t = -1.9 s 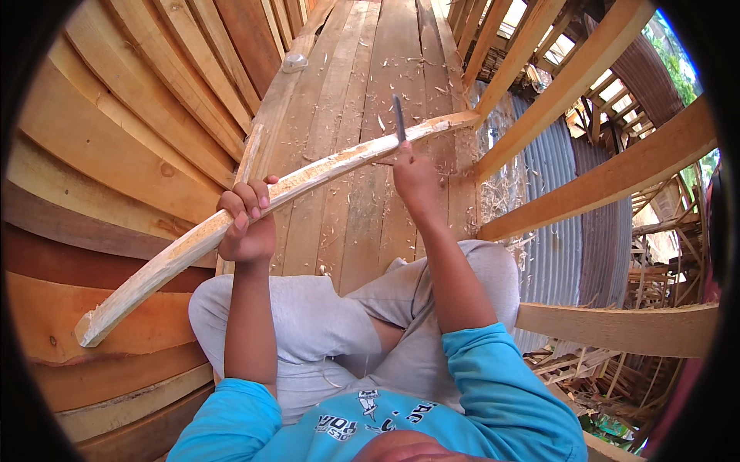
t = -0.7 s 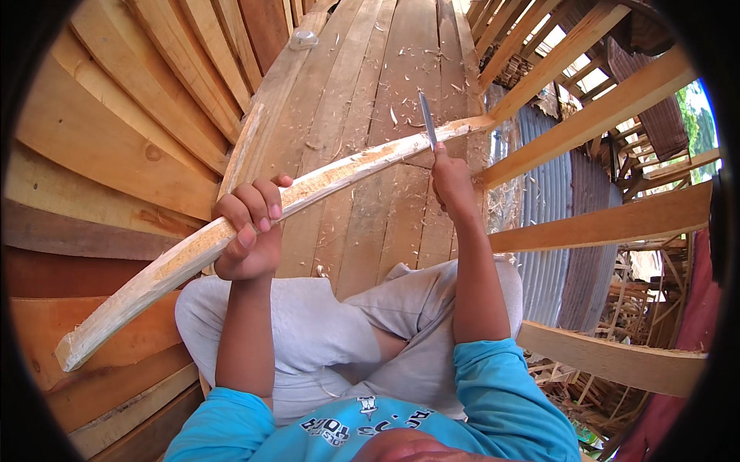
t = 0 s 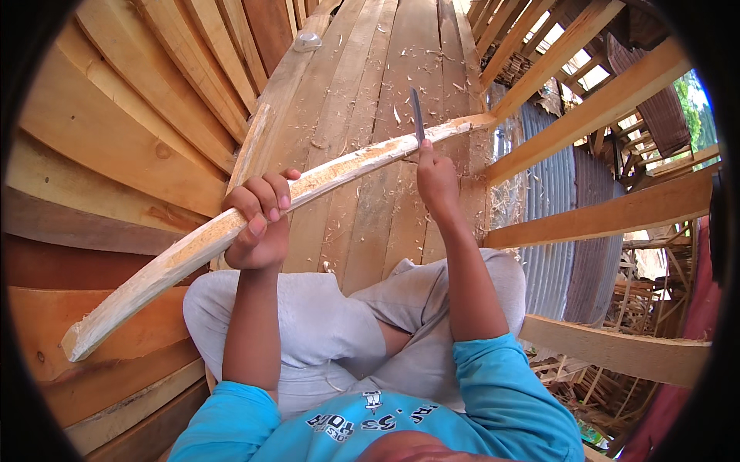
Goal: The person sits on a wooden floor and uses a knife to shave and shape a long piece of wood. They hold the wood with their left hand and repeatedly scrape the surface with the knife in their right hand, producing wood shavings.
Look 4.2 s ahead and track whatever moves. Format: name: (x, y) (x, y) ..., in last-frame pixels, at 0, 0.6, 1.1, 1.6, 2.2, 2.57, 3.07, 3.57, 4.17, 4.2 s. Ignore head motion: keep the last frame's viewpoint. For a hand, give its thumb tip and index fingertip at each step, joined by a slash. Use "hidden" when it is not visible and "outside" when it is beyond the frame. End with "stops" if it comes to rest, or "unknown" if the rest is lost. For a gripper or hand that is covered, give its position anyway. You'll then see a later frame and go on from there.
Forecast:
knife: (419, 121) (430, 122) (436, 120) (439, 120) (404, 118) (437, 118) (430, 118) (392, 125) (403, 125) (402, 124)
right hand: (431, 139)/(426, 172) (433, 142)/(429, 171) (433, 145)/(425, 165) (434, 142)/(431, 171) (423, 141)/(417, 171) (435, 138)/(426, 166) (425, 142)/(418, 173) (408, 149)/(403, 179) stops

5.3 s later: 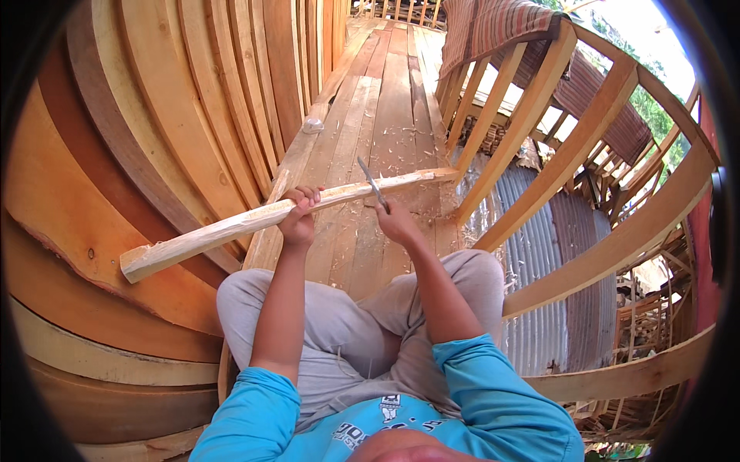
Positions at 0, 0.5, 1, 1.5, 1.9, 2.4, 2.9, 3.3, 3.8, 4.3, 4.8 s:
knife: (373, 185) (369, 181) (356, 188) (410, 183) (408, 185) (389, 192) (423, 184) (418, 180) (379, 184) (369, 189) (396, 183)
left hand: (306, 203)/(304, 205) (304, 202)/(302, 204) (301, 211)/(297, 212) (302, 209)/(299, 212) (303, 211)/(298, 213) (300, 213)/(296, 217) (304, 214)/(300, 216) (303, 212)/(300, 214) (300, 214)/(297, 216) (301, 217)/(296, 220) (302, 203)/(300, 206)
right hand: (377, 206)/(381, 210) (382, 200)/(381, 215) (384, 196)/(383, 214) (422, 195)/(421, 212) (425, 191)/(422, 209) (406, 197)/(403, 218) (433, 198)/(431, 212) (427, 191)/(426, 208) (403, 192)/(403, 208) (394, 194)/(394, 214) (410, 190)/(410, 205)

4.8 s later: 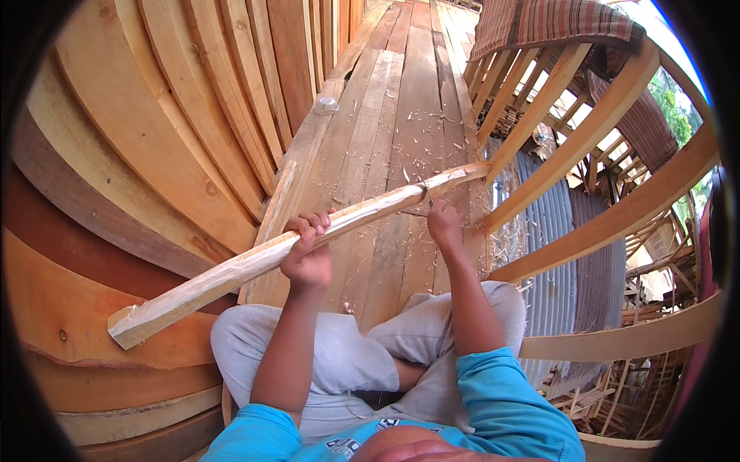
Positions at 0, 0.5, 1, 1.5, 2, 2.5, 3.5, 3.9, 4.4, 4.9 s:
long pale wooden stick: (335, 223) (345, 233) (353, 239) (354, 231) (355, 229) (358, 231) (362, 228) (361, 228) (360, 227) (354, 236)
knife: (424, 188) (423, 197) (426, 185) (455, 188) (434, 184) (413, 197) (439, 199) (442, 198) (454, 188) (440, 199)
left hand: (310, 235)/(307, 235) (296, 267)/(294, 257) (295, 293)/(288, 274) (311, 280)/(304, 268) (315, 266)/(307, 257) (313, 261)/(306, 255) (311, 265)/(303, 260) (312, 258)/(306, 254) (310, 249)/(305, 245) (300, 267)/(294, 260)
right hand: (441, 200)/(438, 214) (442, 203)/(437, 220) (423, 199)/(420, 221) (431, 200)/(434, 222) (438, 196)/(435, 214) (427, 217)/(424, 235) (457, 213)/(449, 234) (457, 210)/(451, 226) (465, 209)/(458, 223) (450, 197)/(435, 218)

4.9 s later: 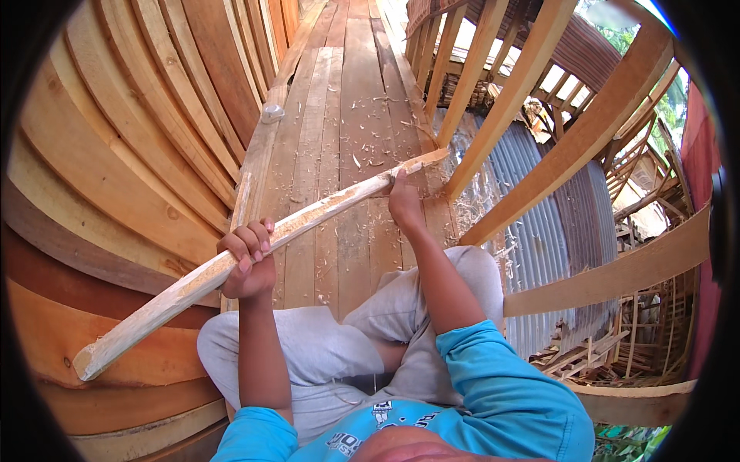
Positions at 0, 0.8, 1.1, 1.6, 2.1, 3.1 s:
knife: (391, 177) (348, 182) (387, 169) (372, 178) (342, 186) (330, 197)
right hand: (399, 172)/(391, 197) (381, 184)/(378, 206) (405, 180)/(401, 196) (394, 181)/(396, 196) (361, 191)/(371, 215) (365, 192)/(371, 212)

